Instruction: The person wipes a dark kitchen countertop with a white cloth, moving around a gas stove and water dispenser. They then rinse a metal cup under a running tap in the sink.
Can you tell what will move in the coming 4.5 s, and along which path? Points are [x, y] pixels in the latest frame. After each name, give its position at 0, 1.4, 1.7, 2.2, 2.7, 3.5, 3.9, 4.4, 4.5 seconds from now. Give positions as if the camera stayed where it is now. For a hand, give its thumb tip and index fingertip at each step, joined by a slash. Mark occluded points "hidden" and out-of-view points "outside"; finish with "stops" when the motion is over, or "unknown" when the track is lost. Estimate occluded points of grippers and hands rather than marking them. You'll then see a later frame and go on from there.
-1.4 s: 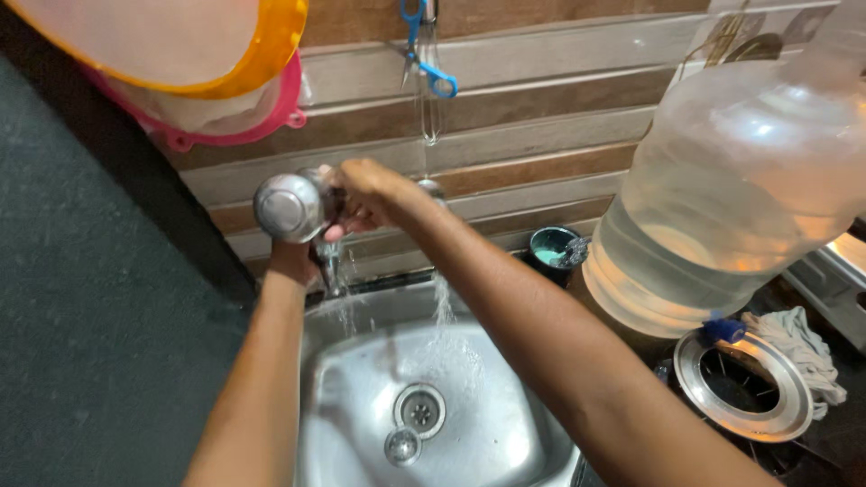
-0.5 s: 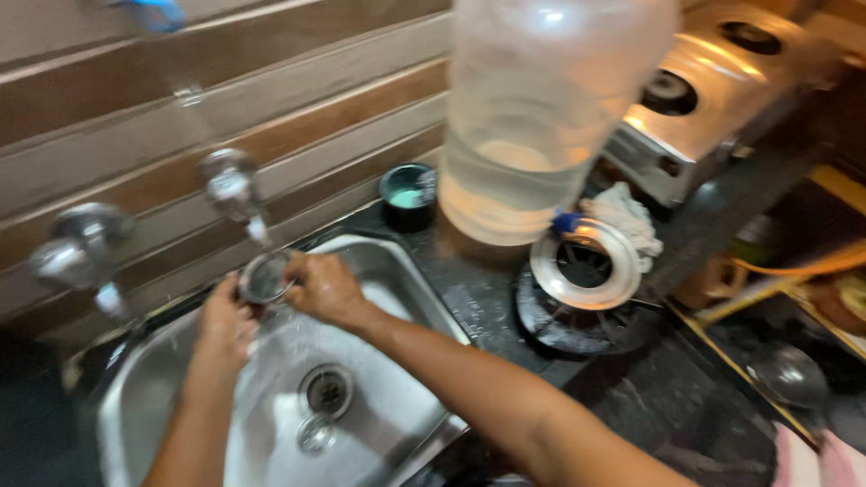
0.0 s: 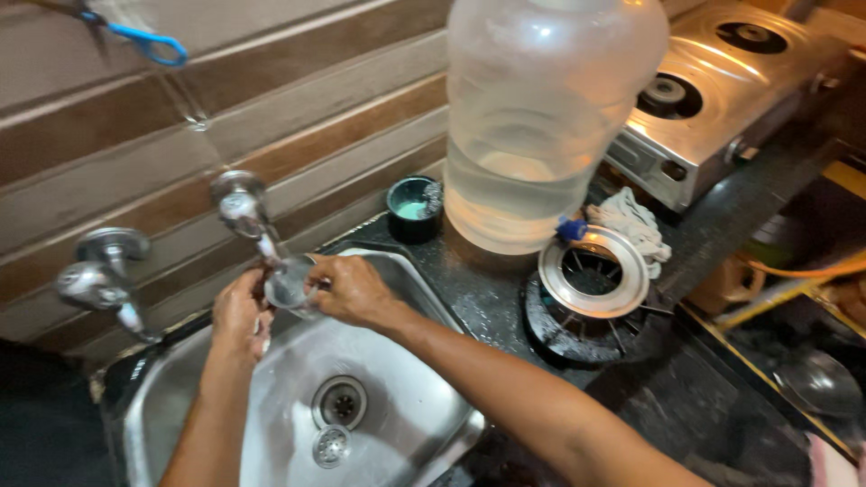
small steel cup with handle: [292, 285] [303, 308] [295, 293] [293, 293] [301, 281] [120, 339] [108, 244] [344, 317] [329, 311]
chrome tap knob: [240, 211] [240, 211] [240, 211] [240, 211] [240, 211] [240, 211] [248, 209] [261, 205] [256, 206]
left hand: [254, 270]/[267, 270] [157, 321]/[192, 301] [164, 316]/[197, 295] [167, 319]/[201, 295] [183, 309]/[216, 291] [64, 312]/[103, 299] [130, 234]/[144, 238] [294, 215]/[256, 181] [292, 221]/[244, 188]
right hand: [311, 295]/[308, 285] [307, 312]/[313, 296] [314, 300]/[314, 288] [309, 301]/[308, 291] [320, 293]/[318, 287] [112, 306]/[148, 322] [111, 185]/[142, 208] [342, 317]/[346, 297] [331, 321]/[336, 299]

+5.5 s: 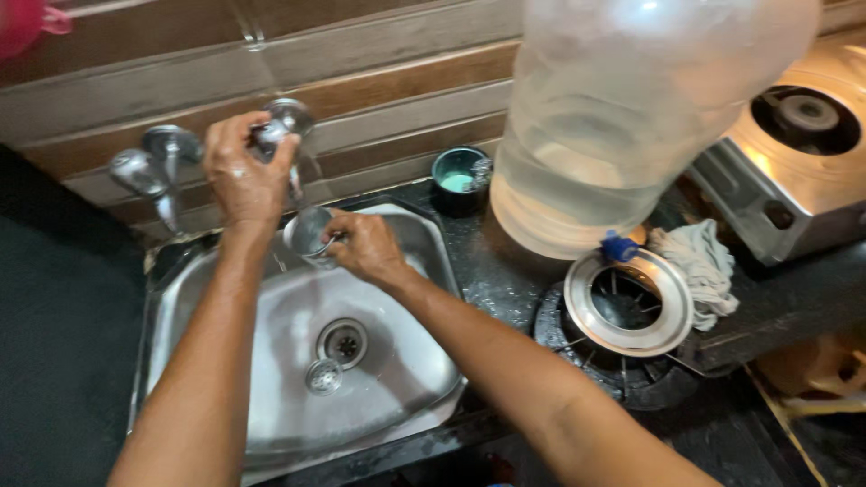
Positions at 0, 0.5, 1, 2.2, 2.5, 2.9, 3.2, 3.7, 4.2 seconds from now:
small steel cup with handle: [313, 237] [322, 257] [457, 341] [348, 337] [317, 308] [322, 302] [317, 280] [325, 265] [337, 264]
chrome tap knob: [271, 138] [281, 148] [259, 217] [259, 217] [259, 217] [259, 217] [279, 186] [299, 165] [300, 159]
left hand: [295, 141]/[267, 118] [267, 168]/[265, 128] [348, 269]/[351, 274] [316, 329]/[321, 316] [284, 304]/[280, 288] [291, 218]/[261, 180] [295, 182]/[259, 165] [305, 170]/[272, 155] [316, 165]/[279, 157]
right hand: [333, 247]/[329, 236] [340, 271]/[338, 258] [446, 318]/[456, 314] [352, 353]/[359, 330] [332, 325]/[335, 307] [333, 316]/[334, 300] [334, 296]/[330, 282] [343, 273]/[341, 262] [352, 278]/[350, 268]

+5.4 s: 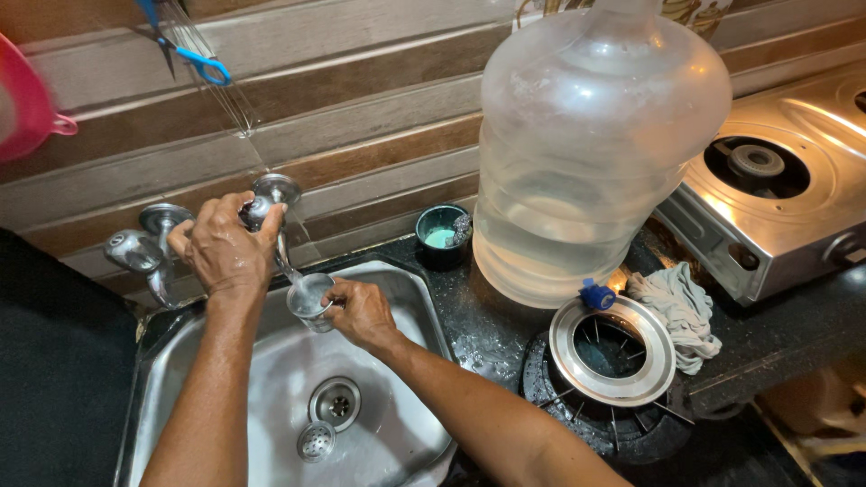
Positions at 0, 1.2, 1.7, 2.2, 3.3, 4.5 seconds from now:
small steel cup with handle: [314, 300] [309, 301] [328, 301] [425, 302] [433, 292] [433, 292]
chrome tap knob: [258, 211] [254, 213] [257, 218] [228, 221] stops
left hand: [283, 210]/[251, 198] [279, 212]/[251, 198] [261, 225]/[254, 195] [227, 236]/[179, 208] [401, 281]/[402, 266] [261, 328]/[244, 298]
right hand: [328, 314]/[324, 303] [323, 313]/[321, 303] [346, 314]/[343, 302] [438, 318]/[438, 307] [431, 307]/[420, 291] [293, 334]/[276, 325]

